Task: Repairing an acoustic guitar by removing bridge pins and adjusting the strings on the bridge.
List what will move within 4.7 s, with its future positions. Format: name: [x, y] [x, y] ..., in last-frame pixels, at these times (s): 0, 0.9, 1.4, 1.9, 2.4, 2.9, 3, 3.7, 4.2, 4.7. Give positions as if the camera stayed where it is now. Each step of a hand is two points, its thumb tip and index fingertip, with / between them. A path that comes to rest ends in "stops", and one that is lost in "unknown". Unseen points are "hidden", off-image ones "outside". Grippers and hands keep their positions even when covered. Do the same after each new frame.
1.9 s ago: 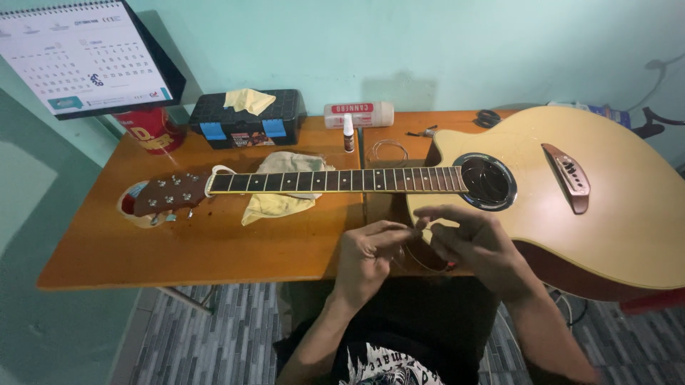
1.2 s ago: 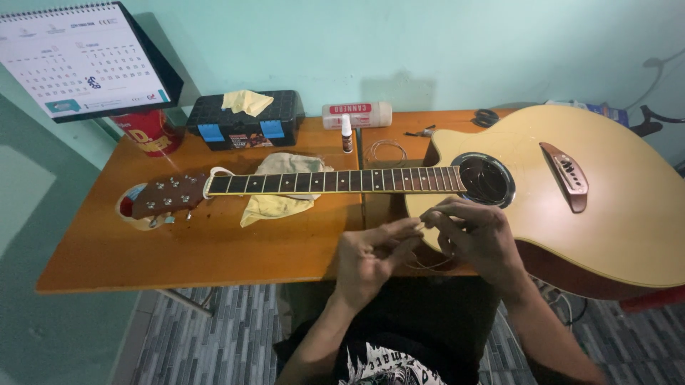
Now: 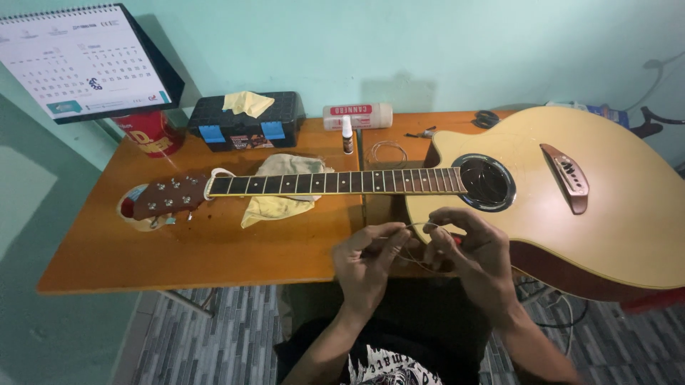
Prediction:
coiled guitar strings with red tip: [430, 247] [384, 162] [388, 161] [407, 154] [429, 146] stops
single thin guitar string: [424, 244] hidden hidden hidden hidden hidden hidden [617, 212] [593, 201] [557, 155]
silver metal pliers: [425, 134] [425, 134] [425, 134] [425, 134] [425, 134] [425, 134] [425, 134] [425, 134] [639, 95] outside
left hand: [406, 238]/[404, 229] [373, 143]/[382, 139] [394, 139]/[390, 128] [438, 122]/[430, 132] [503, 178]/[503, 177] [528, 179]/[525, 182] [537, 171]/[527, 172] [603, 211]/[583, 213] [578, 190]/[572, 194] [535, 151]/[535, 155]
right hand: [433, 239]/[431, 219] [460, 234]/[457, 214] [492, 227]/[483, 225] [512, 231]/[505, 221] [559, 182]/[553, 167] [580, 183]/[574, 172] [610, 180]/[605, 175] [589, 162]/[590, 154] [607, 119]/[615, 115] outside

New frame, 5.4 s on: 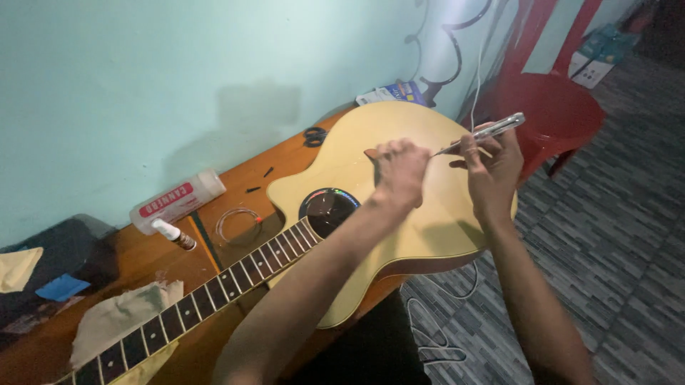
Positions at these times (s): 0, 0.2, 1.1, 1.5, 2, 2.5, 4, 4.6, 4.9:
silver metal pliers: [482, 133] [493, 130] [399, 150] [377, 159] [365, 181] [360, 189] [418, 145] [410, 155] [401, 151]
left hand: [410, 197]/[414, 169] [389, 165]/[392, 166] [327, 216]/[333, 218] [322, 224]/[329, 215] [319, 217]/[328, 211] [301, 216]/[313, 216] [316, 207]/[324, 205] [313, 202]/[321, 200] [310, 200]/[318, 197]
right hand: [467, 133]/[478, 127] [466, 137]/[476, 130] [406, 150]/[418, 135] [395, 158]/[398, 146] [374, 177]/[377, 179] [370, 186]/[367, 181] [420, 162]/[418, 163] [410, 160]/[408, 153] [410, 152]/[396, 144]

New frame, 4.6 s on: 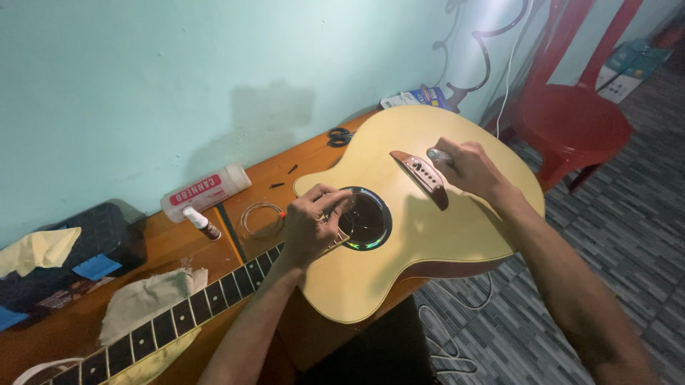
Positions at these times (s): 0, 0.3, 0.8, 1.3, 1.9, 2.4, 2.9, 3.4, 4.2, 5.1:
single thin guitar string: [354, 217] [354, 217] [355, 216] [324, 194] [276, 187] [262, 187] [252, 194] [248, 208] [257, 265] [313, 358]
silver metal pliers: [439, 158] [432, 153] [441, 135] [421, 122] [348, 144] [344, 149] [329, 145] [308, 265] stops
black bridge pin: [424, 172] [424, 172] [438, 158] [427, 152] [369, 164] [362, 170] [282, 254] stops
left hand: [345, 200]/[353, 198] [343, 197]/[350, 195] [344, 196]/[350, 194] [312, 183]/[319, 180] [263, 204]/[272, 186] [249, 206]/[252, 179] [244, 199]/[246, 174] [236, 219]/[238, 191] [204, 304]/[191, 255] [277, 318]/[286, 295]
right hand: [435, 164]/[433, 157] [437, 156]/[423, 148] [430, 128]/[429, 145] [419, 127]/[415, 132] [353, 146]/[357, 150] [347, 149]/[356, 152] [334, 138]/[342, 135] [315, 134]/[309, 130] [300, 195]/[307, 216] [322, 318]/[324, 339]

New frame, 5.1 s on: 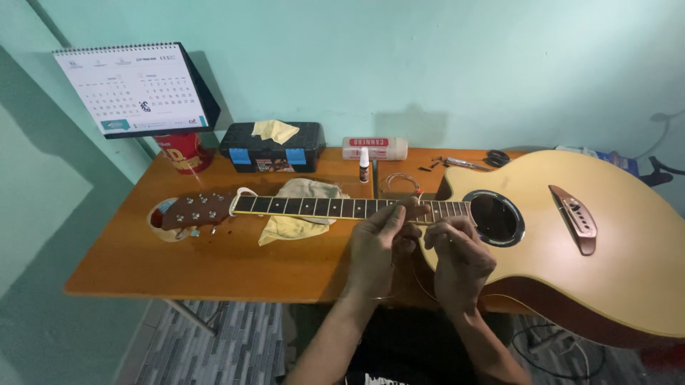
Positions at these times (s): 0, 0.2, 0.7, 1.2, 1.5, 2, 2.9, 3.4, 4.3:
single thin guitar string: [412, 251] [410, 241] [411, 255] [412, 231] [389, 236] [370, 228] [398, 246] [398, 237] [396, 252]
left hand: [403, 206]/[414, 198] [397, 212]/[409, 204] [400, 209]/[413, 215] [398, 202]/[409, 199] [376, 184]/[386, 179] [348, 183]/[360, 183] [383, 203]/[393, 218] [369, 192]/[379, 186] [376, 200]/[386, 193]
right hand: [433, 227]/[428, 241] [427, 243]/[416, 246] [422, 254]/[408, 262] [445, 236]/[490, 186] [426, 269]/[427, 224] [460, 249]/[444, 261] [450, 247]/[461, 201] [448, 241]/[450, 198] [422, 239]/[416, 241]

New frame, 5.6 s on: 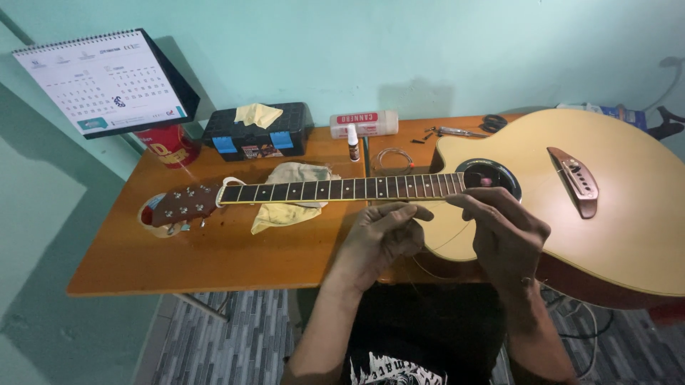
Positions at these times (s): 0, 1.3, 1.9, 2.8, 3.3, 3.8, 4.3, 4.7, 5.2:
single thin guitar string: [444, 237] [426, 255] [428, 241] [415, 231] [430, 232] [442, 237] [437, 253] [429, 241] [435, 233]
left hand: [409, 210]/[422, 211] [383, 193]/[398, 204] [395, 195]/[414, 208] [374, 190]/[394, 197] [387, 189]/[405, 204] [414, 203]/[423, 220] [406, 205]/[417, 221] [411, 212]/[417, 231] [425, 220]/[429, 238]
right hand: [473, 195]/[448, 200] [445, 228]/[444, 184] [448, 209]/[454, 177] [439, 221]/[443, 210] [511, 220]/[503, 188] [446, 189]/[440, 189] [424, 214]/[418, 192] [418, 219]/[414, 220] [455, 193]/[439, 195]

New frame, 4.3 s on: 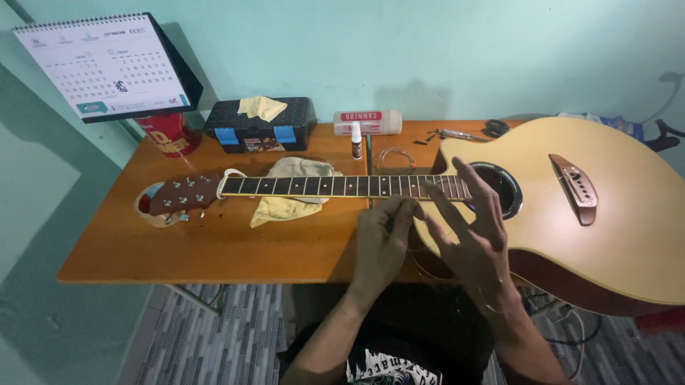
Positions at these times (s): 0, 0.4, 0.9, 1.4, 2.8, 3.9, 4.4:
single thin guitar string: [441, 251] [434, 239] [439, 231] [430, 235] [422, 228] [417, 242] [422, 248]
left hand: [412, 202]/[423, 219] [417, 209]/[422, 228] [430, 218]/[433, 236] [412, 209]/[419, 232] [402, 198]/[410, 223] [401, 202]/[409, 224] [417, 208]/[413, 226]
right hand: [429, 212]/[426, 189] [424, 216]/[420, 217] [461, 193]/[444, 194] [432, 211]/[415, 210] [433, 208]/[416, 211] [412, 211]/[398, 188] [428, 229]/[417, 231]

